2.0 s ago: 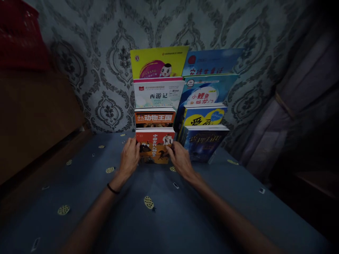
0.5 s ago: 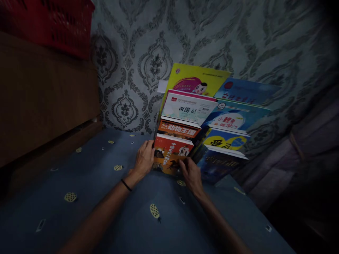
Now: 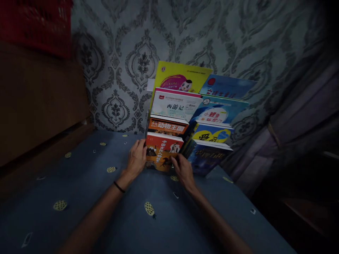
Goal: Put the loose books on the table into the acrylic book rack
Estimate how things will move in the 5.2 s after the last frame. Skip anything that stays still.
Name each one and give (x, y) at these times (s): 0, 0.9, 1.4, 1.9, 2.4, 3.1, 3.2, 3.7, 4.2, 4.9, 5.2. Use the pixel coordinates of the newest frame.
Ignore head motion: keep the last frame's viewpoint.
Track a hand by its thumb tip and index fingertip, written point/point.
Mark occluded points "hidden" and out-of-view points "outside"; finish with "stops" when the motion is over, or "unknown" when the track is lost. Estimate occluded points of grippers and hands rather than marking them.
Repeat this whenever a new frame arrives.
left hand: (145, 146)/(149, 143) (144, 147)/(148, 139) (144, 147)/(147, 134) (144, 147)/(147, 134) (145, 146)/(147, 134) (145, 146)/(148, 134) (145, 146)/(147, 134) (146, 145)/(147, 134) (146, 145)/(148, 135) (122, 163)/(126, 155) (124, 178)/(128, 170)
right hand: (172, 156)/(172, 160) (169, 157)/(171, 161) (169, 158)/(173, 159) (169, 158)/(172, 160) (168, 153)/(172, 149) stops

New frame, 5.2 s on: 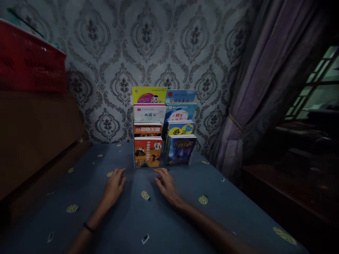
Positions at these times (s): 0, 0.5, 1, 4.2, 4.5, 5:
left hand: (123, 176)/(126, 170) (128, 191)/(132, 187) (100, 221)/(105, 210) (142, 134)/(136, 125) (141, 138)/(134, 129) (129, 179)/(125, 170)
right hand: (158, 179)/(152, 172) (159, 187)/(154, 186) (155, 207)/(148, 209) (159, 133)/(160, 126) (159, 134)/(161, 127) (157, 148)/(162, 139)

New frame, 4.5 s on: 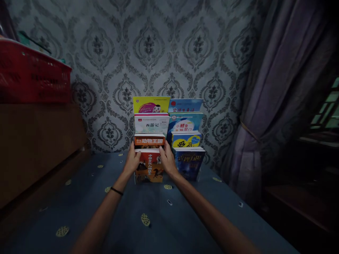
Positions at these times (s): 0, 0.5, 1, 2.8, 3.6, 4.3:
left hand: (141, 150)/(134, 140) (127, 196)/(123, 184) (140, 163)/(138, 151) (121, 197)/(121, 183) (102, 219)/(109, 208) (101, 222)/(109, 211)
right hand: (160, 147)/(163, 138) (159, 162)/(164, 151) (160, 157)/(163, 149) (185, 210)/(183, 194) outside/(209, 233) (216, 253)/(208, 233)

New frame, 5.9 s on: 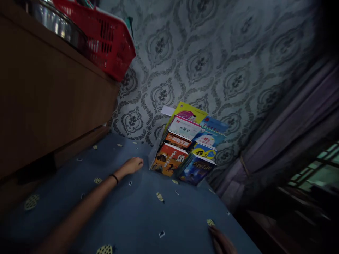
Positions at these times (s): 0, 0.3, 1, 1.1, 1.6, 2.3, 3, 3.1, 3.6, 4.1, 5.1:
left hand: (140, 167)/(140, 170) (144, 159)/(147, 160) (147, 170)/(152, 162) (146, 170)/(152, 162) (145, 172)/(151, 166) (144, 174)/(146, 172) stops

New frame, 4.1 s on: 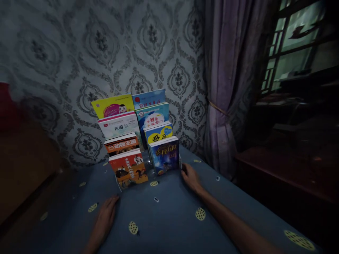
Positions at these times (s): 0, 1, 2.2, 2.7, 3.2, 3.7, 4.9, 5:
right hand: (182, 170)/(178, 165) (182, 170)/(179, 164) (148, 156)/(147, 144) (133, 147)/(134, 133) (137, 154)/(136, 138) (177, 153)/(180, 142) (175, 150)/(175, 144) (176, 150)/(175, 144)

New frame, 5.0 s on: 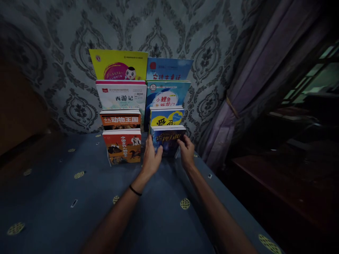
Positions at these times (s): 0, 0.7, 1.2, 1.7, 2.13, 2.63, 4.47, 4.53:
right hand: (178, 139)/(178, 133) (176, 141)/(176, 134) (177, 141)/(178, 134) (180, 130)/(181, 123) (181, 127)/(180, 124) (182, 127)/(180, 127) (111, 192)/(112, 199) (109, 192)/(110, 199)

